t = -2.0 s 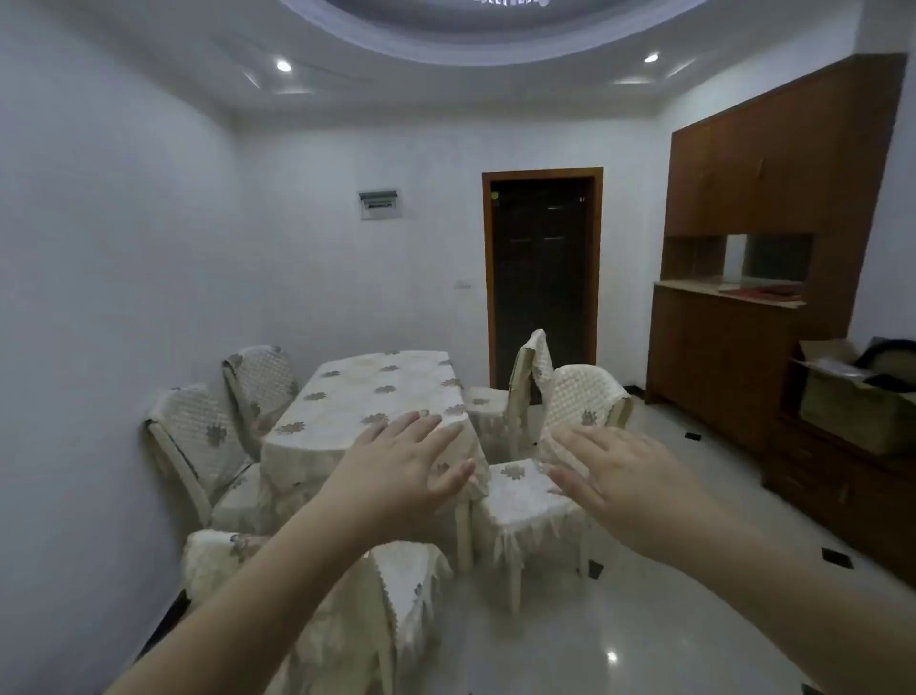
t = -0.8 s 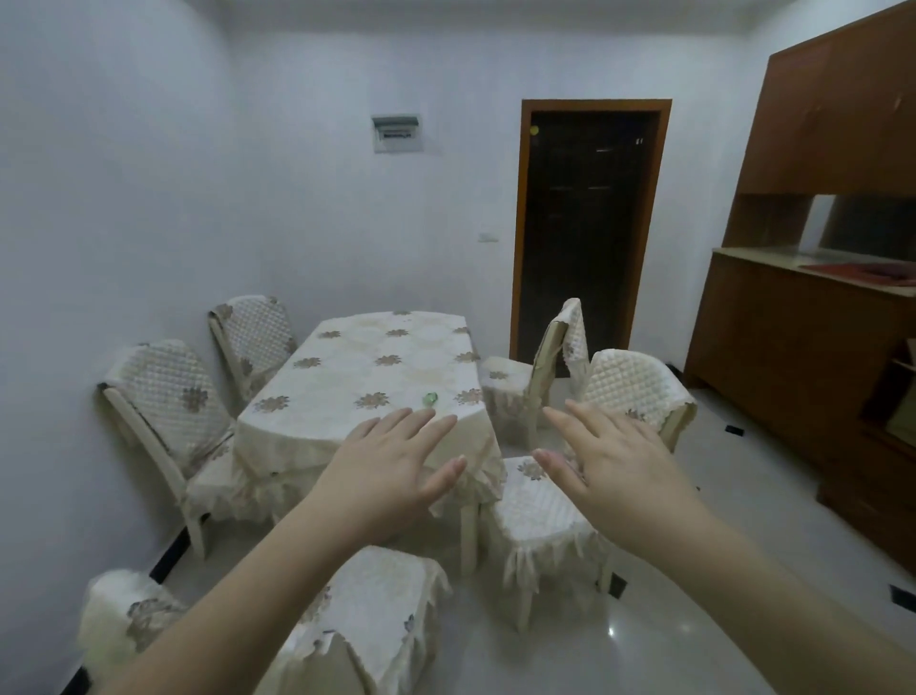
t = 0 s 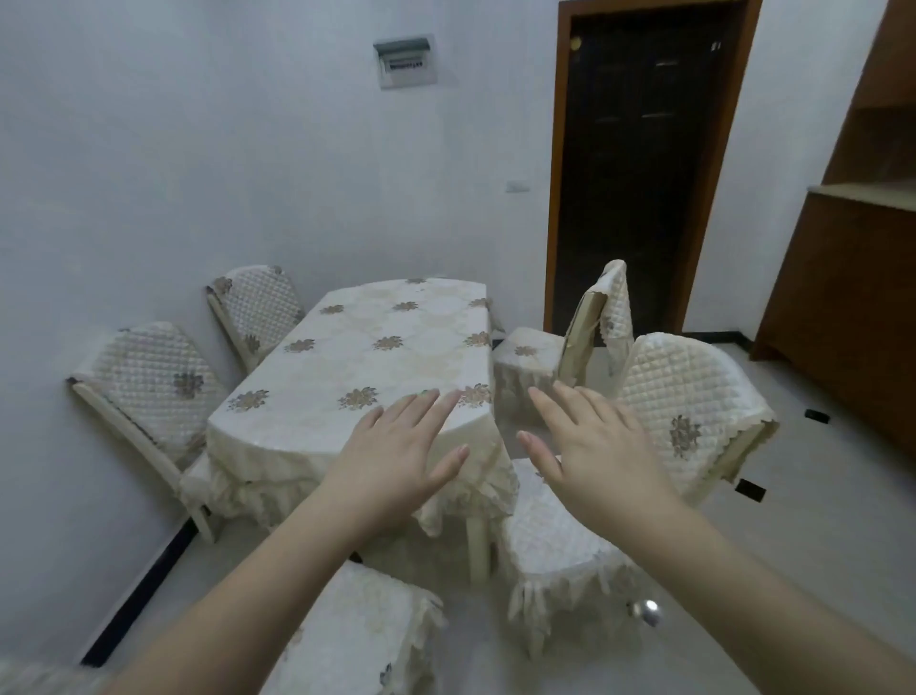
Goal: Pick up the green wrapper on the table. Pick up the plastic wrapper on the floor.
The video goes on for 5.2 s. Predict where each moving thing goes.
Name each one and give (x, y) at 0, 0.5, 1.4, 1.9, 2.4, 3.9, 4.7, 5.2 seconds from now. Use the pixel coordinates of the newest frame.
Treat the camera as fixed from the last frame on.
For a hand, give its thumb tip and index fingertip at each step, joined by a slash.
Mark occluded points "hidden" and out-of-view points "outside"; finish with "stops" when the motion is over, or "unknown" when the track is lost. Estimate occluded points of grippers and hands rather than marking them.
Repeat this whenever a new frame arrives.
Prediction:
green wrapper: (426, 396) (426, 396) (426, 396) (426, 396) (426, 396) (675, 415) (848, 429) outside
left hand: (467, 443)/(459, 383) (401, 399)/(396, 369) (443, 368)/(433, 356) (435, 387)/(426, 372) (428, 401)/(431, 388) (678, 423)/(682, 413) (877, 408)/(891, 420) outside
right hand: (522, 428)/(529, 376) (433, 374)/(443, 348) (467, 361)/(471, 355) (452, 359)/(457, 358) (441, 364)/(447, 363) (709, 432)/(741, 418) outside outside

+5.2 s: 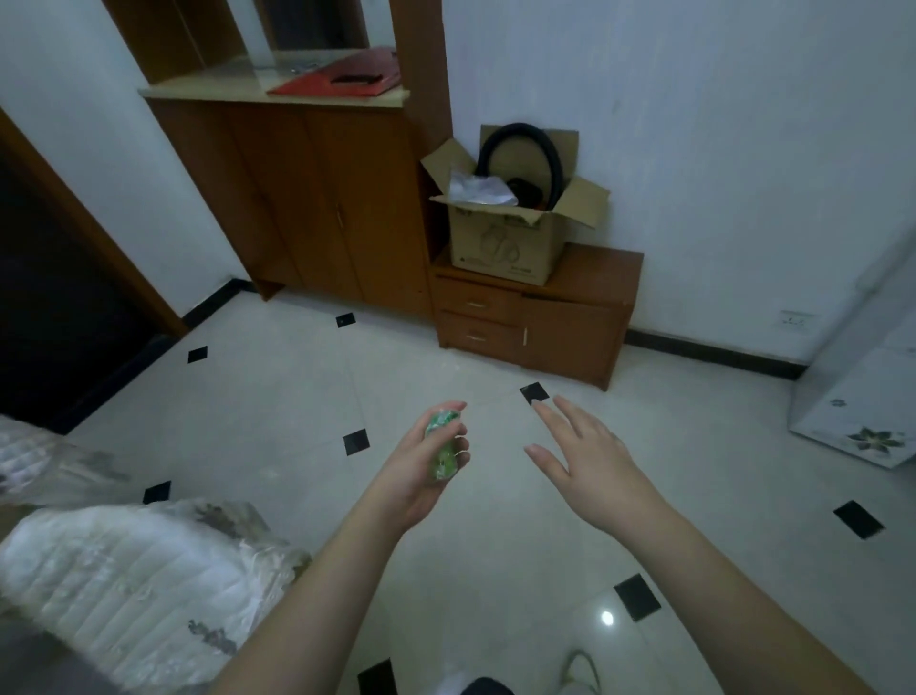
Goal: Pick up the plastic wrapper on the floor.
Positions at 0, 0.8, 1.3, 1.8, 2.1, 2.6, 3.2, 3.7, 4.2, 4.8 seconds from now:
green wrapper: (444, 444) (315, 341) (215, 330) (142, 319) (71, 359) outside outside outside (44, 614) (138, 635)
left hand: (464, 426)/(469, 410) (313, 313)/(323, 309) (204, 306)/(219, 299) (122, 292)/(132, 293) (42, 335)/(52, 334) outside outside outside (12, 630)/(1, 629) (114, 646)/(108, 643)
right hand: (531, 442)/(538, 396) (371, 305)/(369, 283) (263, 276)/(255, 261) (182, 249)/(165, 243) (97, 281)/(70, 284) outside outside outside (60, 593)/(12, 616) (147, 616)/(99, 645)

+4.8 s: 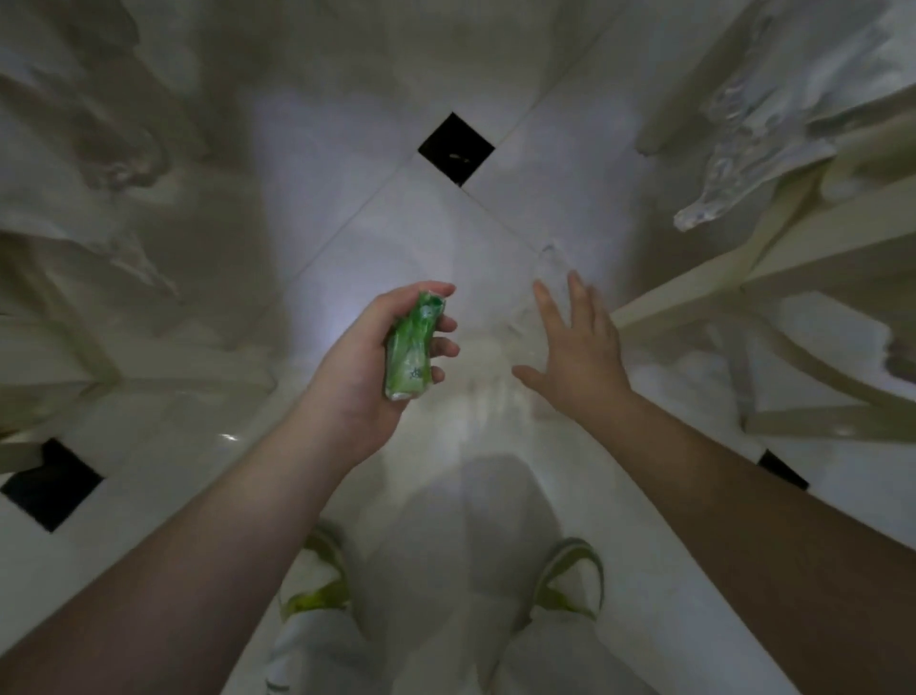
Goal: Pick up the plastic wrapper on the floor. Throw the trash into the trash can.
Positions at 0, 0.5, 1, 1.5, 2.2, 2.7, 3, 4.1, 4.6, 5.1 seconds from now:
green wrapper: (412, 347) (402, 370) (394, 394) (371, 455) hidden hidden hidden hidden hidden hidden
clear plastic wrapper: (541, 284) (541, 284) (507, 297) (589, 328) hidden hidden hidden hidden hidden hidden
left hand: (426, 299)/(459, 294) (419, 336)/(443, 337) (412, 343)/(434, 344) (412, 325)/(458, 306) unknown
right hand: (513, 362)/(545, 276) (515, 365)/(503, 292) (522, 347)/(508, 338) (596, 290)/(606, 295) unknown

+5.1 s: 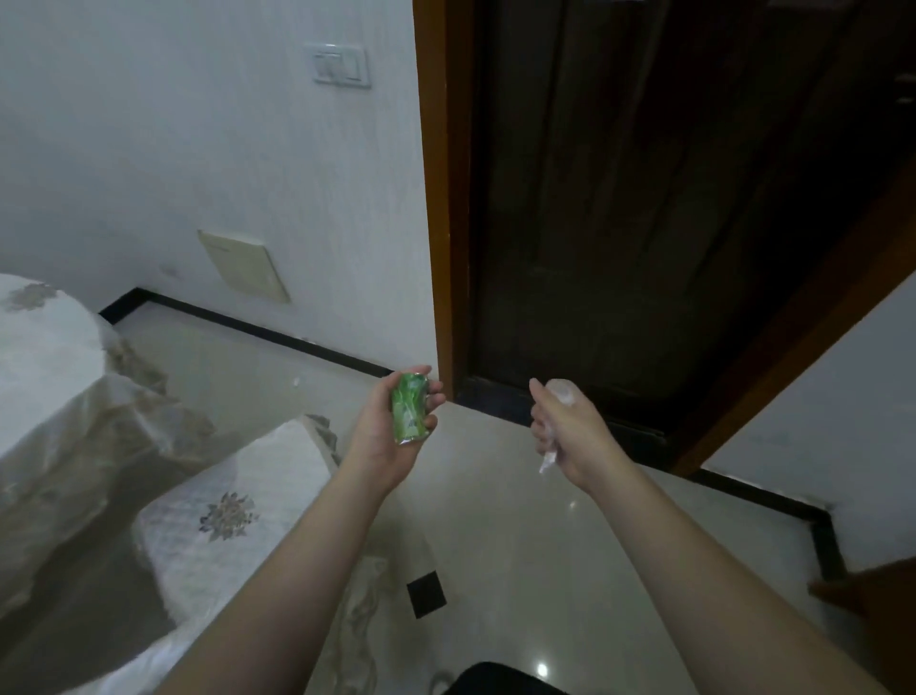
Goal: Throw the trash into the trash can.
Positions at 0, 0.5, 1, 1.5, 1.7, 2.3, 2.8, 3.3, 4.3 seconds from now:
green wrapper: (409, 407) (440, 329) (376, 317) (261, 292) (242, 277) (219, 235) (248, 314) (303, 383) (301, 363)
clear plastic wrapper: (555, 420) (553, 344) (479, 292) (379, 255) (367, 256) (303, 237) (319, 305) (330, 327) (349, 363)
small white paper scrap: (388, 404) (388, 404) (388, 404) (388, 404) (388, 404) (388, 404) (388, 404) (388, 404) (348, 355)
left hand: (409, 376)/(431, 372) (439, 304)/(455, 304) (369, 295)/(380, 291) (248, 275)/(263, 269) (229, 260)/(242, 256) (210, 218)/(215, 225) (240, 307)/(245, 302) (300, 373)/(306, 374) (298, 352)/(304, 355)
right hand: (530, 382)/(534, 403) (535, 299)/(538, 316) (460, 263)/(472, 264) (355, 233)/(360, 242) (346, 240)/(350, 246) (285, 221)/(283, 228) (310, 294)/(309, 297) (374, 385)/(377, 384) (343, 359)/(344, 362)

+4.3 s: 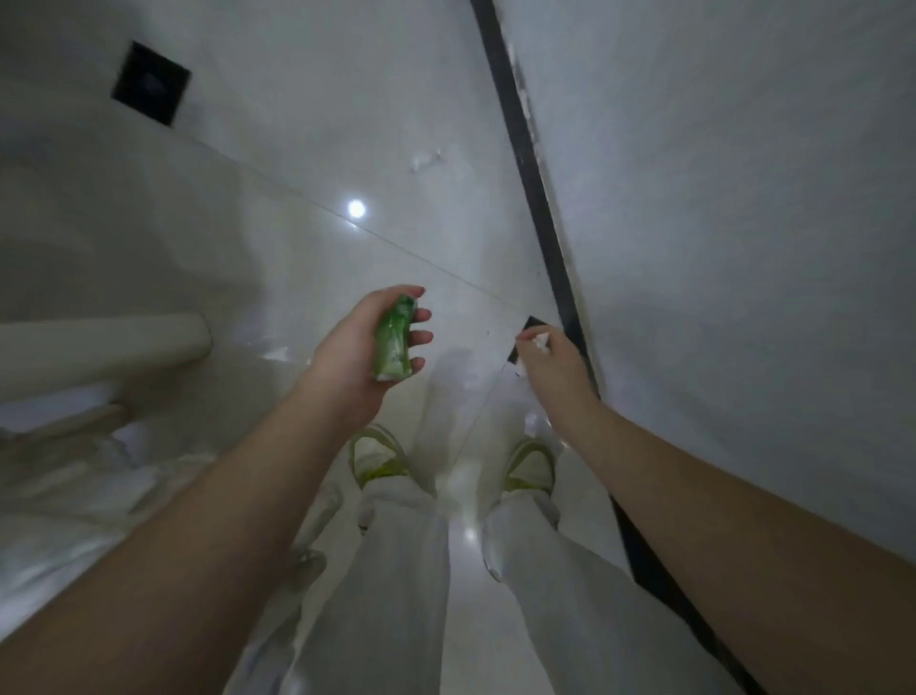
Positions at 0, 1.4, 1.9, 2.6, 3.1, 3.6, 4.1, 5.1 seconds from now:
green wrapper: (394, 338) (344, 63) (397, 166) (411, 149) (240, 3) hidden hidden hidden
small white paper scrap: (541, 342) outside (473, 133) (475, 116) outside hidden hidden hidden
thin white paper scrap: (425, 160) (425, 160) (425, 160) (424, 150) (271, 19) hidden hidden hidden
left hand: (413, 294)/(430, 294) (348, 81)/(348, 39) (396, 174)/(393, 146) (419, 151)/(411, 147) outside unknown
right hand: (522, 341)/(518, 344) outside (456, 131)/(457, 123) (460, 115)/(462, 106) outside unknown

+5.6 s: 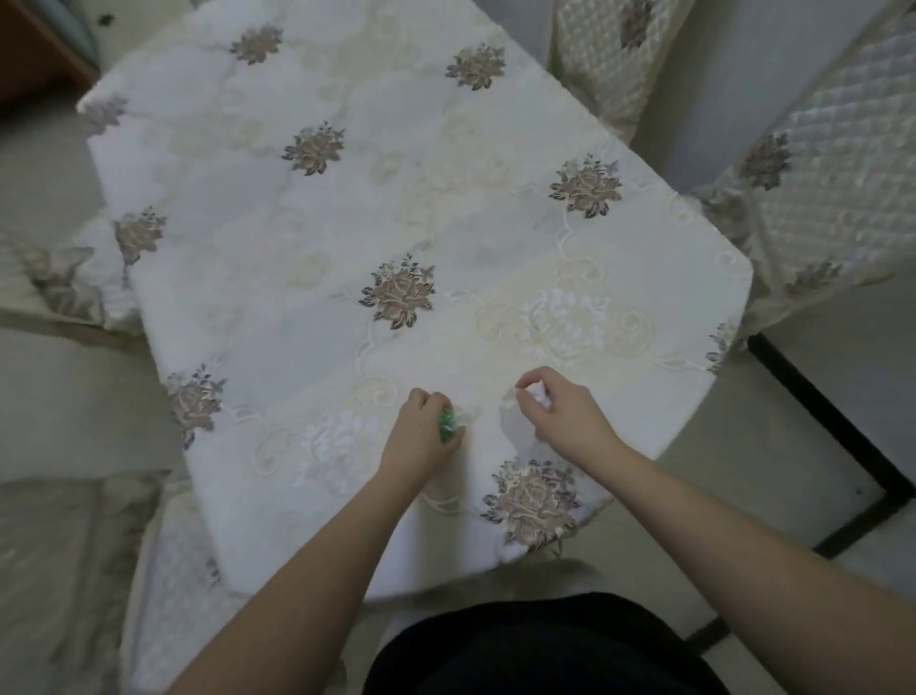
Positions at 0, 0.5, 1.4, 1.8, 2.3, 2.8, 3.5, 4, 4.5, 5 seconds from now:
green wrapper: (447, 423) (347, 430) (258, 531) outside outside outside outside hidden outside outside
clear plastic wrapper: hidden (454, 423) (449, 403) (335, 527) outside outside outside outside outside outside
small white paper scrap: (540, 391) (448, 386) (427, 359) (296, 489) outside outside outside outside outside outside
crumpled white tissue: (461, 418) (375, 427) (301, 513) outside outside outside outside hidden outside outside
left hand: (459, 431)/(446, 412) (386, 426)/(366, 423) (297, 480)/(274, 499) outside outside outside unknown
right hand: (519, 391)/(519, 393) (431, 390)/(430, 392) (408, 377)/(401, 379) (282, 519)/(272, 525) outside outside outside outside outside outside

